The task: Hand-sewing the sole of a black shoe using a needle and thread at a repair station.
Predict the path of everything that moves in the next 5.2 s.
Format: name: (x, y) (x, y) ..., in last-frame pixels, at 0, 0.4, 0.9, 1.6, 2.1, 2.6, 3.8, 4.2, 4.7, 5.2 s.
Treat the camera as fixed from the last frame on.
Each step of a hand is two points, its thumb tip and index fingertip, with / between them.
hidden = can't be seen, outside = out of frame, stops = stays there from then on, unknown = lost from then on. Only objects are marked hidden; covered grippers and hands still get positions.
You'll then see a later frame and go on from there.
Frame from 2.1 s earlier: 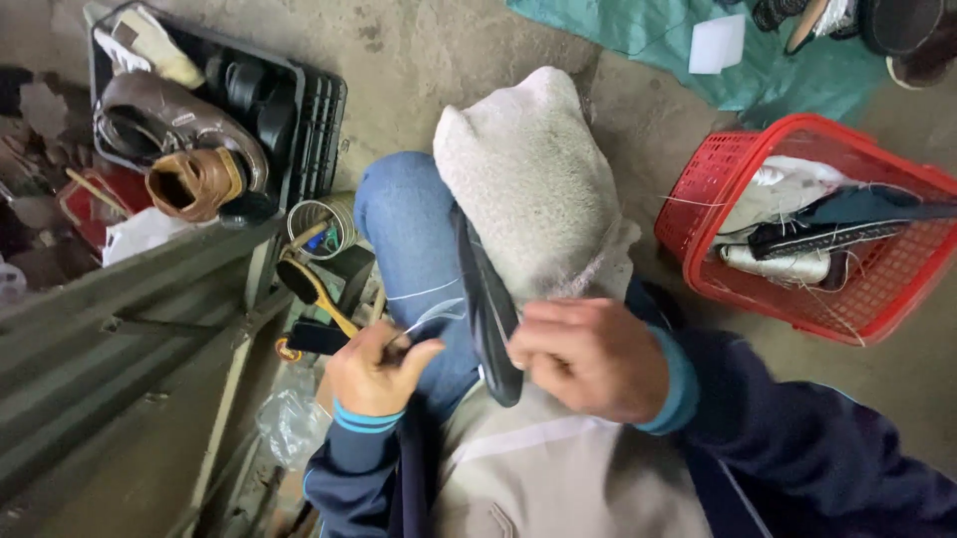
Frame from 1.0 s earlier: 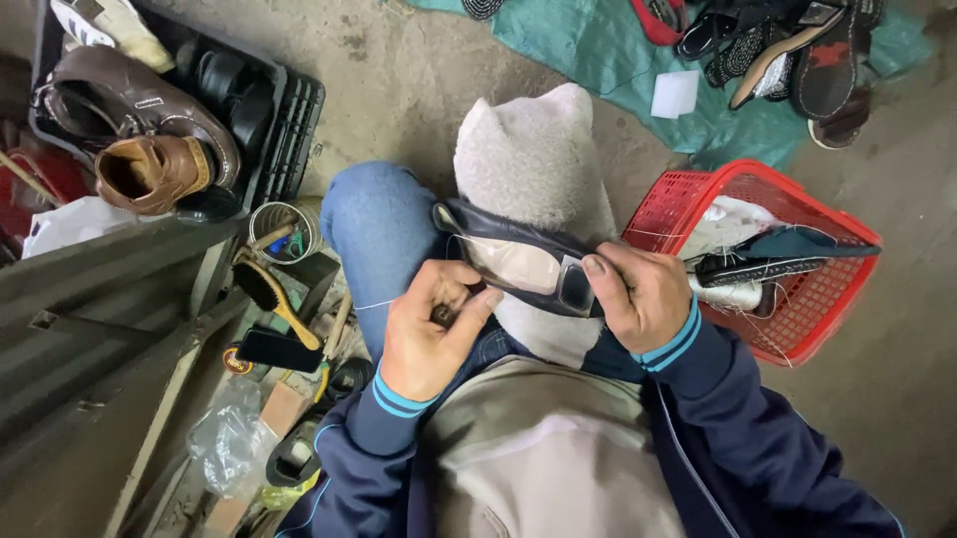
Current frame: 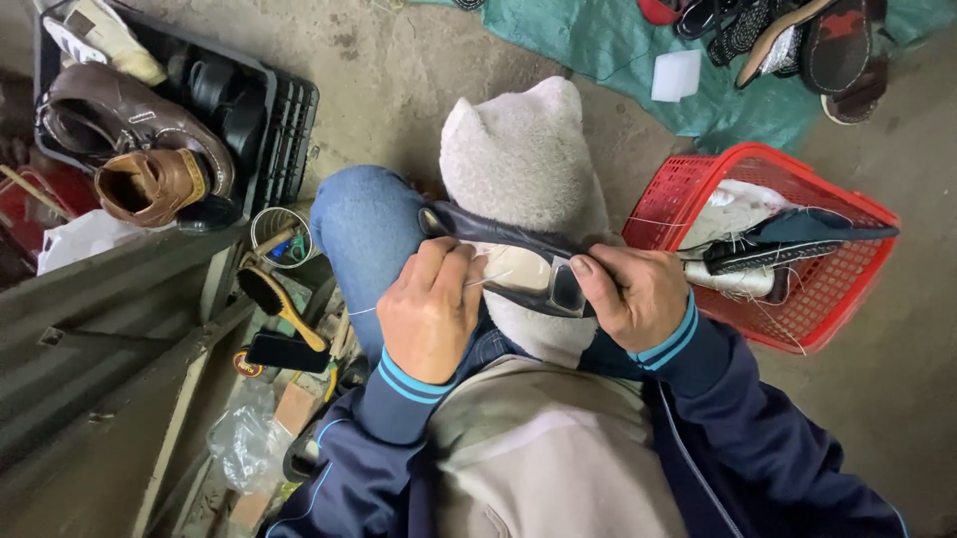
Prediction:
black flat shoe with buckle: (513, 262) (514, 262) (511, 263) (512, 274) (512, 275) (511, 273) (528, 254) (530, 253) (526, 244) (524, 245)
sewing awl needle: (476, 312) (454, 310) (481, 327) (515, 350) hidden hidden (481, 276) (516, 245) (513, 228) (509, 238)
white thread: (486, 272) (372, 310) (332, 331) (387, 320) (384, 320) (380, 319) (361, 316) (361, 316) (361, 316) hidden
left hand: (479, 255)/(470, 259) (474, 293)/(468, 304) (141, 400)/(166, 435) (507, 307)/(515, 292) (503, 305)/(513, 291) (506, 298)/(518, 284) (456, 312)/(472, 281) (481, 291)/(506, 268) (479, 268)/(504, 243) (477, 282)/(500, 256)
right hand: (580, 251)/(610, 297) (585, 247)/(610, 295) (581, 260)/(611, 288) (597, 263)/(597, 280) (808, 210)/(772, 264) (589, 338)/(570, 266) (597, 229)/(581, 252) (594, 230)/(575, 227) (588, 225)/(569, 225) (592, 220)/(572, 221)

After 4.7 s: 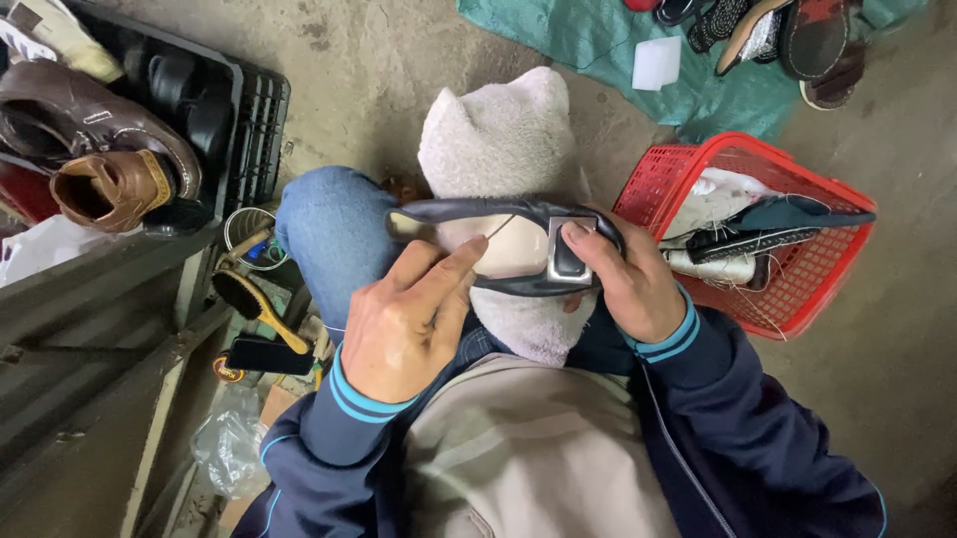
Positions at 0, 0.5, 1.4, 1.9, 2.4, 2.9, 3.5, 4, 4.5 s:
black flat shoe with buckle: (508, 245) (507, 246) (503, 247) (480, 288) (490, 280) (490, 273) (488, 275) (443, 304) (433, 311)
sewing awl needle: (493, 233) (489, 243) (481, 254) (443, 310) (466, 291) hidden hidden hidden hidden
white thread: (335, 330) hidden hidden (600, 273) (607, 268) (605, 265) (607, 263) (462, 304) (468, 278)
left hand: (459, 275)/(484, 248) (457, 289)/(481, 261) (449, 296)/(473, 269) (414, 337)/(437, 308) (431, 317)/(459, 288) (433, 306)/(467, 280) (442, 298)/(476, 280) (408, 322)/(413, 315) (397, 337)/(397, 341)
right hand: (571, 225)/(552, 224) (575, 220)/(555, 220) (559, 263)/(546, 248) (513, 341)/(497, 302) (513, 319)/(512, 291) (515, 315)/(512, 283) (518, 317)/(506, 285) (465, 427)/(478, 318) (538, 302)/(507, 267)

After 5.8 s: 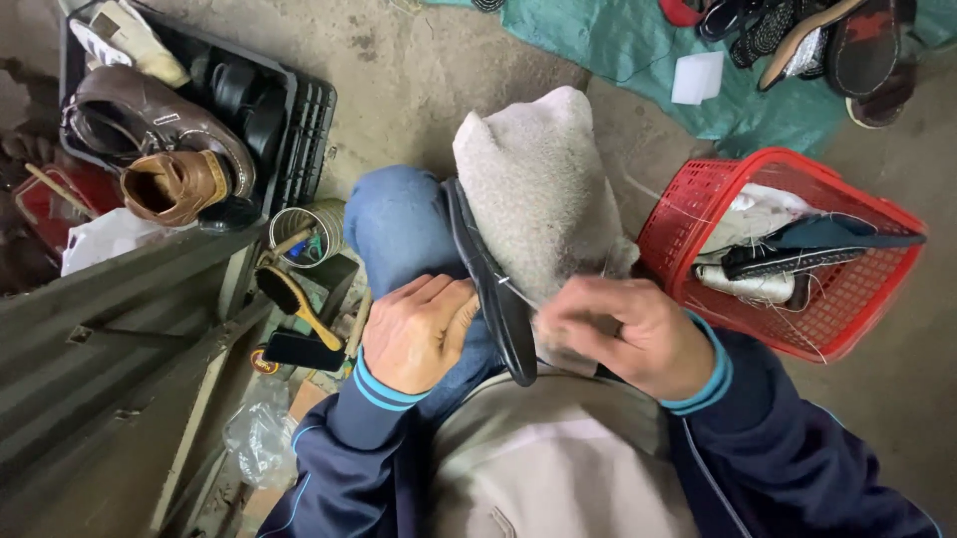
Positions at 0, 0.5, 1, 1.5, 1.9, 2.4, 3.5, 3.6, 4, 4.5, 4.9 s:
black flat shoe with buckle: (492, 285) (489, 289) (453, 294) (474, 302) (490, 261) (528, 261) (533, 255) stops
sewing awl needle: hidden hidden (353, 351) (401, 335) (437, 319) (499, 294) (503, 297) hidden hidden hidden hidden
white thread: (520, 294) (509, 303) (466, 305) (432, 326) (470, 288) (510, 275) (403, 328) (401, 316) (383, 316) (403, 311) (601, 222)
left hand: (479, 295)/(471, 309) (480, 310)/(463, 304) (378, 354)/(342, 371) (424, 331)/(393, 360) (452, 317)/(453, 329) (510, 287)/(503, 270) (527, 288)/(529, 283) (523, 335)/(524, 335) (266, 378)/(257, 385) (523, 298)/(515, 275) (545, 291)/(547, 288)
right hand: (552, 326)/(536, 327) (523, 309)/(487, 273) (514, 311)/(491, 297) (581, 468)/(530, 448) (544, 305)/(530, 256) (600, 247)/(597, 233) (601, 245)/(606, 256) (605, 243)/(611, 256) (603, 244)/(616, 254) (605, 243)/(627, 271) (737, 135)/(753, 179)

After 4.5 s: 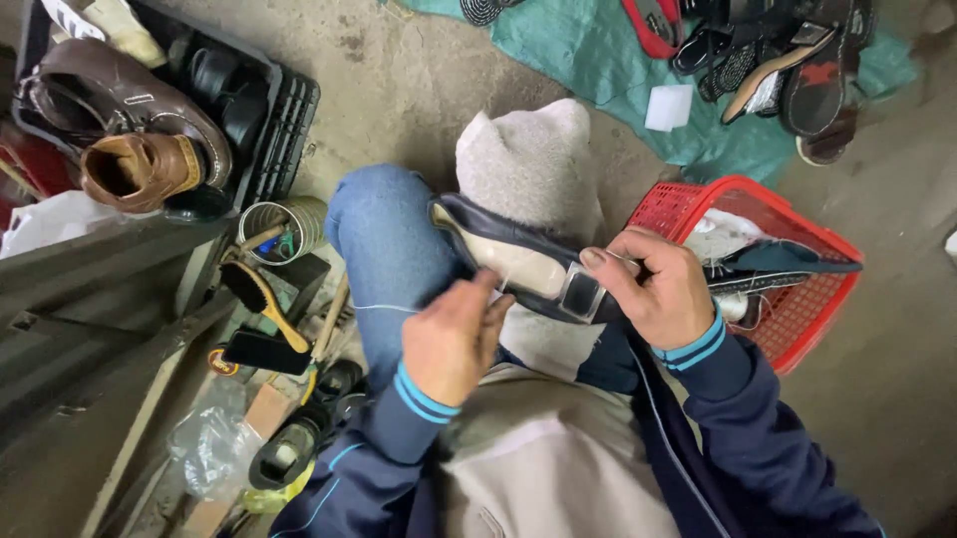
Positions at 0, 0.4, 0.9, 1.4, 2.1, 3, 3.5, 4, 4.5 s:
sewing awl needle: hidden hidden hidden hidden hidden hidden hidden (510, 261) (524, 248)
white thread: (386, 308) (582, 232) (402, 303) (400, 301) (398, 302) (381, 313) (467, 236) stops
left hand: (506, 300)/(499, 278) (529, 294)/(532, 291) (533, 293)/(543, 285) (532, 283)/(550, 271) (528, 268)/(546, 257) (540, 233)/(535, 214) (420, 260)/(423, 232) (472, 311)/(491, 281) (493, 287)/(514, 264)
right hand: (588, 251)/(606, 279) (707, 160)/(719, 201) (647, 333)/(612, 243) (606, 346)/(589, 249) (597, 332)/(601, 314) (613, 239)/(587, 248) (619, 234)/(581, 255) (621, 231)/(581, 263) (622, 225)/(589, 263)

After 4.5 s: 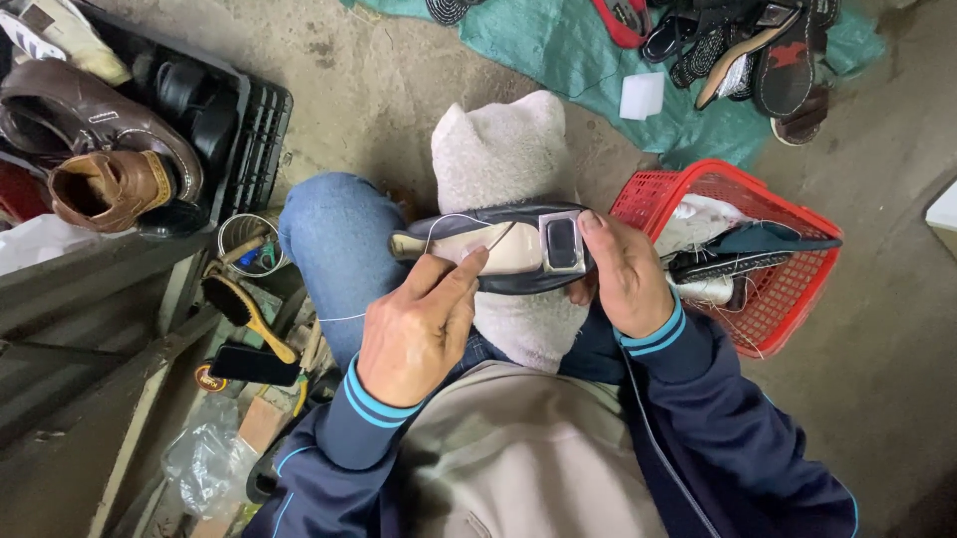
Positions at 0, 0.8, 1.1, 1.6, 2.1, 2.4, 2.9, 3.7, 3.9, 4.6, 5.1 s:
black flat shoe with buckle: (496, 250) (492, 272) (478, 280) (481, 284) (484, 282) (483, 279) (453, 294) (431, 299) (432, 297) (457, 294) (440, 306)
sewing awl needle: (495, 242) (481, 279) (460, 298) (474, 286) (481, 278) hidden hidden hidden hidden (438, 314) (391, 333)
white thread: (437, 226) (437, 226) (626, 280) (618, 283) (616, 285) (616, 285) (591, 301) (472, 266) (444, 294) (471, 298) (445, 313)
left hand: (466, 284)/(486, 259) (445, 319)/(469, 281) (433, 320)/(457, 290) (435, 310)/(468, 282) (445, 304)/(475, 275) (447, 305)/(475, 273) (427, 315)/(430, 312) (390, 324)/(398, 318) (393, 316)/(405, 322) (445, 322)/(439, 314) (426, 343)/(376, 349)
right hand: (594, 214)/(565, 254) (514, 319)/(532, 293) (514, 314)/(507, 292) (510, 315)/(506, 288) (516, 305)/(511, 282) (517, 307)/(510, 282) (479, 337)/(476, 304) (547, 240)/(539, 211) (469, 284)/(458, 287) (489, 303)/(472, 292) (473, 313)/(448, 281)

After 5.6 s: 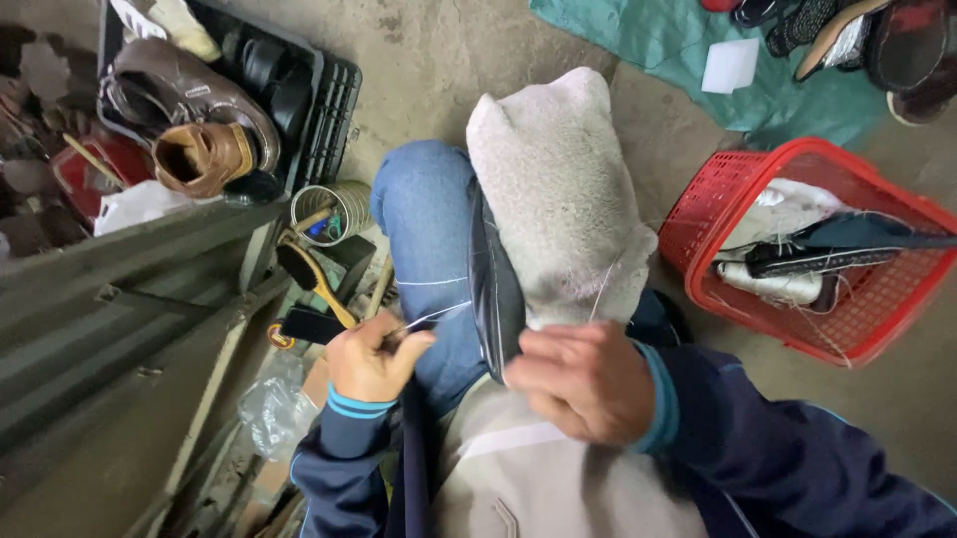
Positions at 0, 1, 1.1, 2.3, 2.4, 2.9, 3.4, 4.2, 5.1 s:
black flat shoe with buckle: (495, 284) (545, 238) (545, 238) (552, 232) (552, 232) (557, 232) (552, 232) (587, 248) (551, 249)
sewing awl needle: (407, 329) (485, 274) (489, 279) (558, 258) (565, 262) (340, 362) (499, 297) (518, 290) (530, 303)
white thread: (444, 311) (504, 255) (495, 227) (415, 283) (416, 282) (446, 294) (495, 242) (434, 268) (420, 287)
left hand: (434, 335)/(393, 351) (511, 270)/(502, 284) (521, 273)/(502, 279) (546, 214)/(550, 209) (551, 219)/(554, 213) (374, 361)/(376, 363) (498, 263)/(483, 231) (545, 260)/(539, 281) (555, 296)/(573, 270)
right hand: (527, 376)/(532, 389) (632, 245)/(616, 218) (632, 237)/(615, 223) (632, 223)/(619, 246) (633, 221)/(621, 240) (634, 221)/(641, 255) (628, 225)/(624, 244) (684, 203)/(699, 224) (781, 245)/(733, 218)

